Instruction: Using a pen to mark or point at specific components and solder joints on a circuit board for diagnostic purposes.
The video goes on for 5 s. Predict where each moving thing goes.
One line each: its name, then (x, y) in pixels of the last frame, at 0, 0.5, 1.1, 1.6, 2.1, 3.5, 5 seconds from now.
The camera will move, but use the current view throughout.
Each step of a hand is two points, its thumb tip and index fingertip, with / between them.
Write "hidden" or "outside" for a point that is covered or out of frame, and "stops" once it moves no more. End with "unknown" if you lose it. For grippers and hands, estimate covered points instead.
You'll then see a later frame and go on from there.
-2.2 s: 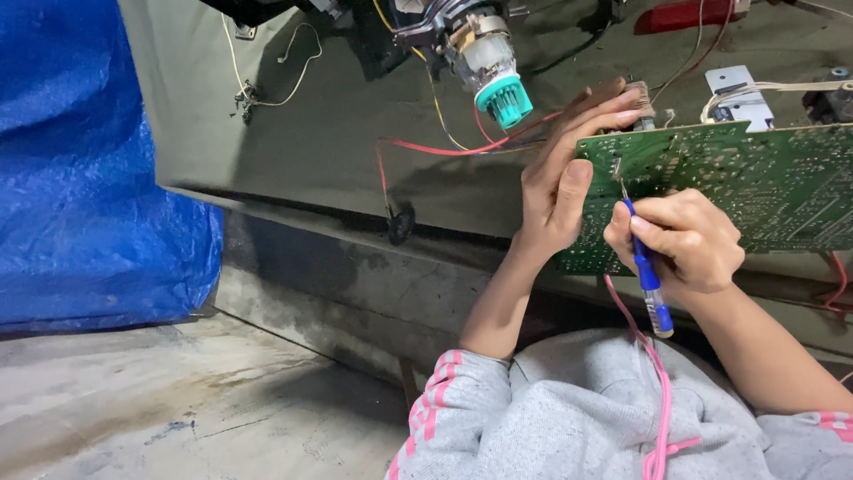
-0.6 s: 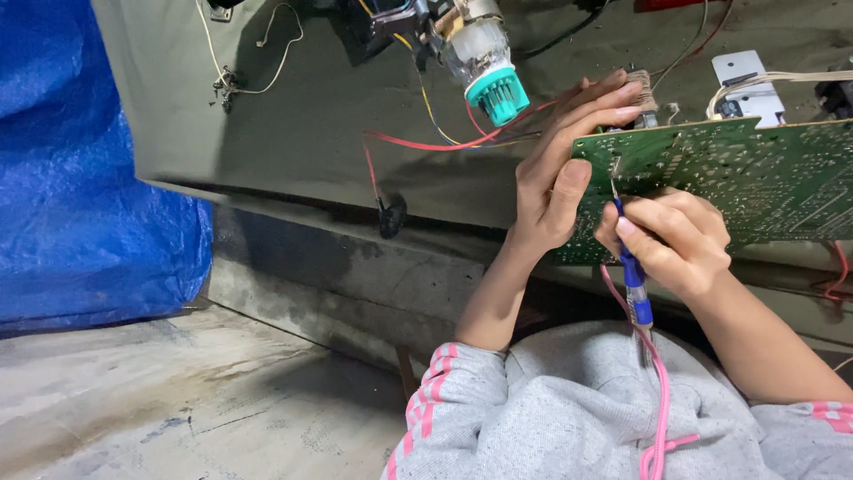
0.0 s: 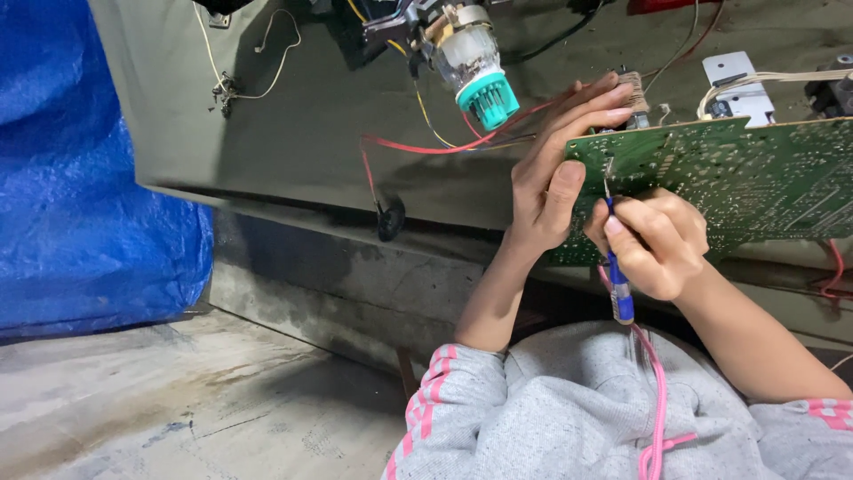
blue tester screwdriver pen: (614, 259) (603, 255) (602, 255) (594, 254) (661, 276) (666, 267) (667, 268)
left hand: (573, 163)/(626, 118) (572, 161)/(624, 116) (572, 161)/(624, 116) (567, 160)/(624, 115) (604, 170)/(620, 117) (599, 163)/(619, 124) (597, 166)/(618, 121)
right hand: (598, 211)/(612, 226) (595, 205)/(607, 227) (593, 208)/(604, 223) (588, 203)/(599, 228) (631, 222)/(648, 232) (623, 202)/(640, 215) (617, 199)/(638, 223)

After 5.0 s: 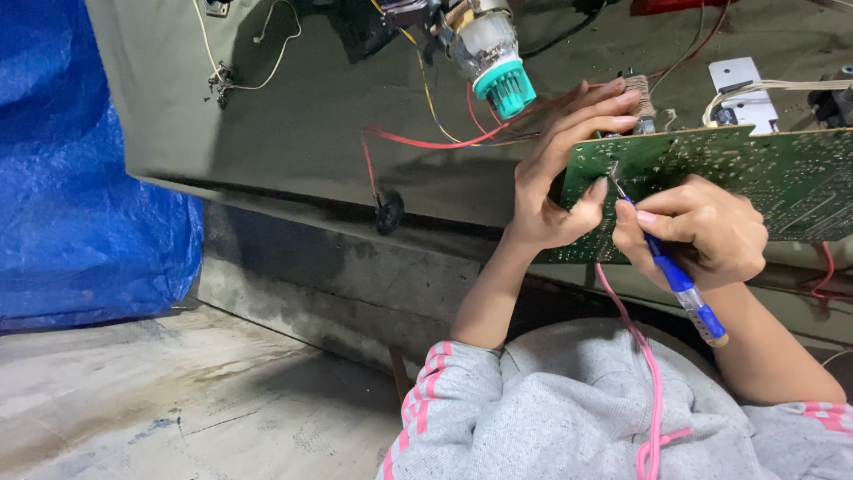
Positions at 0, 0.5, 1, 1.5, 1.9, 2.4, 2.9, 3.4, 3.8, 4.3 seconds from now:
blue tester screwdriver pen: (670, 269) (702, 271) (669, 265) (660, 263) (659, 265) (672, 273) (644, 266) (636, 264) (636, 264) (650, 266)
right hand: (622, 200)/(643, 224) (656, 209)/(665, 235) (633, 207)/(641, 222) (614, 207)/(638, 225) (618, 204)/(633, 220) (628, 201)/(659, 240) (617, 219)/(630, 232) (611, 213)/(626, 226) (610, 213)/(624, 225) (620, 210)/(631, 222)

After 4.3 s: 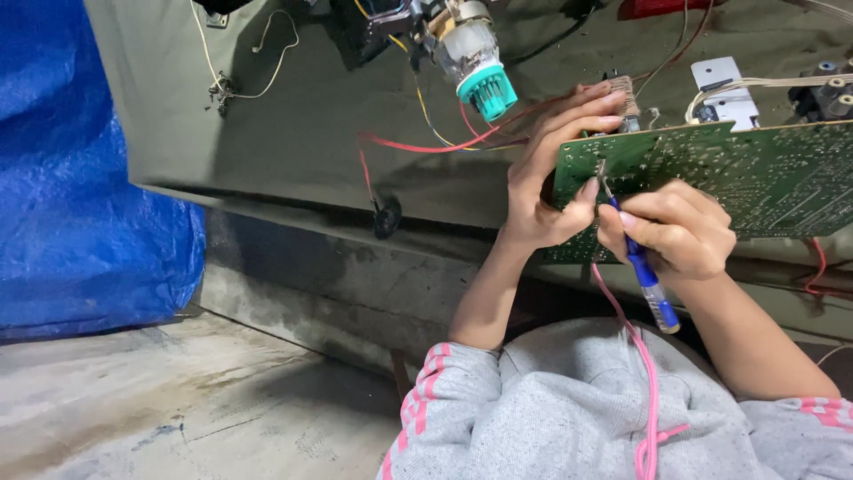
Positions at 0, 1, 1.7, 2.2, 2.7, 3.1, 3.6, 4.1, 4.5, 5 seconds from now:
left hand: (597, 166)/(613, 123) (592, 167)/(613, 123) (593, 165)/(612, 127) (592, 169)/(611, 129) (580, 185)/(607, 129) (580, 176)/(609, 131) stops
right hand: (608, 207)/(618, 218) (602, 209)/(614, 221) (610, 208)/(622, 222) (600, 210)/(620, 223) (601, 203)/(619, 216) (596, 219)/(613, 226) (594, 212)/(611, 218) (607, 199)/(627, 216) (603, 212)/(627, 226) (602, 205)/(622, 219)

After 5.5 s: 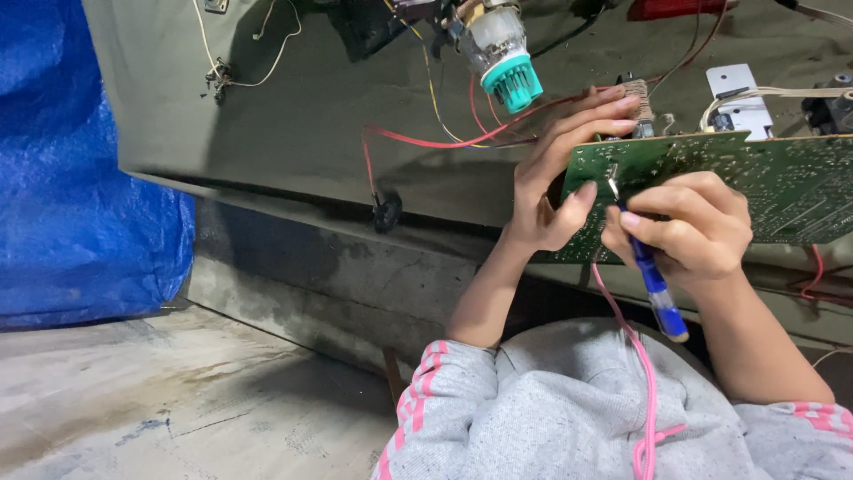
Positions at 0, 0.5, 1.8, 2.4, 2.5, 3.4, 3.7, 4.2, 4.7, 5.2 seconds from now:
blue tester screwdriver pen: (646, 265) (669, 272) (669, 264) (663, 260) (663, 260) (662, 262) (677, 267) (668, 264) (665, 267) (655, 268)
right hand: (606, 216)/(627, 224) (621, 214)/(641, 229) (618, 202)/(641, 220) (615, 198)/(637, 219) (613, 201)/(639, 219) (618, 196)/(642, 222) (628, 200)/(651, 223) (622, 195)/(644, 220) (620, 193)/(653, 229) (624, 187)/(638, 226)

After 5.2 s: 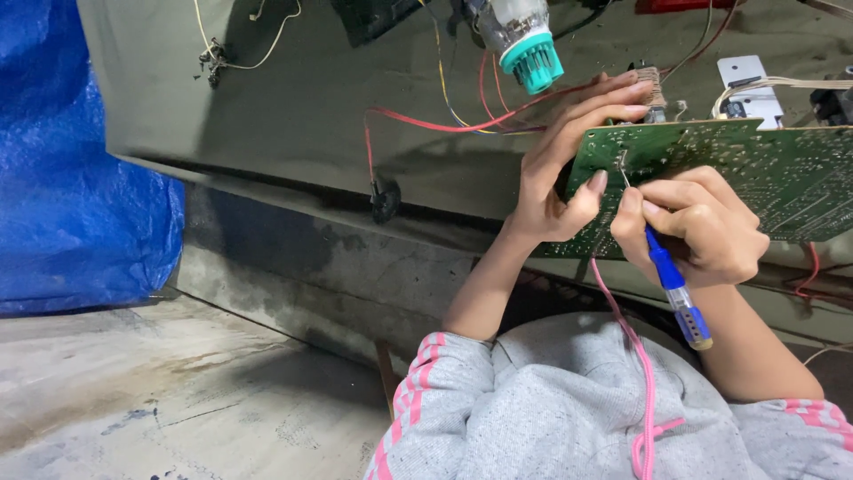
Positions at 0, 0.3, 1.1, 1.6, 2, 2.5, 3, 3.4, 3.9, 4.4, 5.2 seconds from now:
right hand: (633, 180)/(646, 220) (633, 187)/(649, 235) (637, 204)/(660, 220) (617, 198)/(638, 208) (616, 195)/(643, 215) (623, 188)/(659, 227) (627, 204)/(652, 223) (621, 202)/(640, 213) (618, 193)/(649, 228) (630, 187)/(656, 231) (650, 181)/(659, 232)

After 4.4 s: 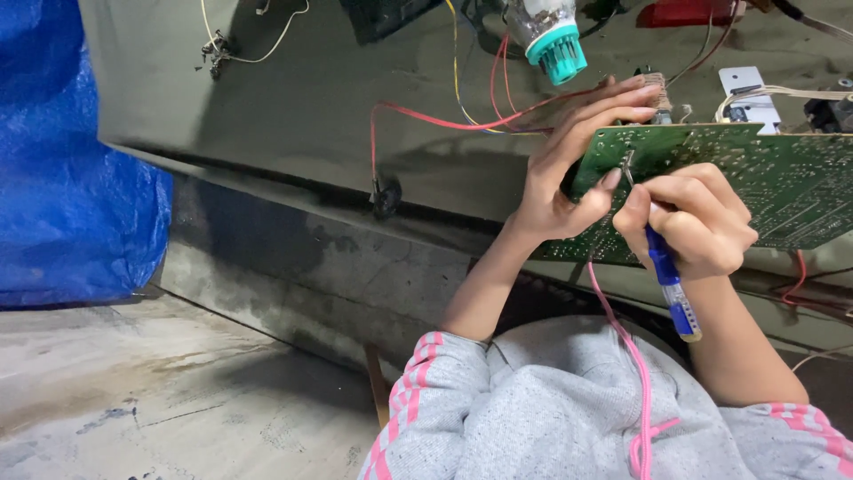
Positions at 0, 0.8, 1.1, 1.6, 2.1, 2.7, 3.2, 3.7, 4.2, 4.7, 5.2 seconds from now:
blue tester screwdriver pen: (662, 260) (670, 267) (681, 267) (653, 256) (645, 261) (687, 289) (662, 256) (632, 244) (630, 239) (628, 233) (642, 245)
green circuit board: (720, 192) (730, 189) (726, 187) (723, 186) (721, 187) (716, 187) (705, 185) (694, 186) (711, 184) stops
left hand: (620, 160)/(647, 116) (622, 161)/(648, 115) (624, 157)/(649, 111) (617, 152)/(649, 113) (617, 158)/(650, 116) (600, 162)/(651, 116) (600, 162)/(651, 114) (587, 169)/(643, 118) (597, 165)/(647, 117) stops
right hand: (636, 186)/(660, 230) (655, 180)/(663, 230) (643, 189)/(665, 224) (622, 195)/(645, 210) (619, 195)/(642, 215) (657, 228)/(681, 222) (631, 202)/(647, 187) (618, 192)/(631, 182) (650, 164)/(644, 183) (628, 195)/(639, 184) (638, 179)/(641, 182)

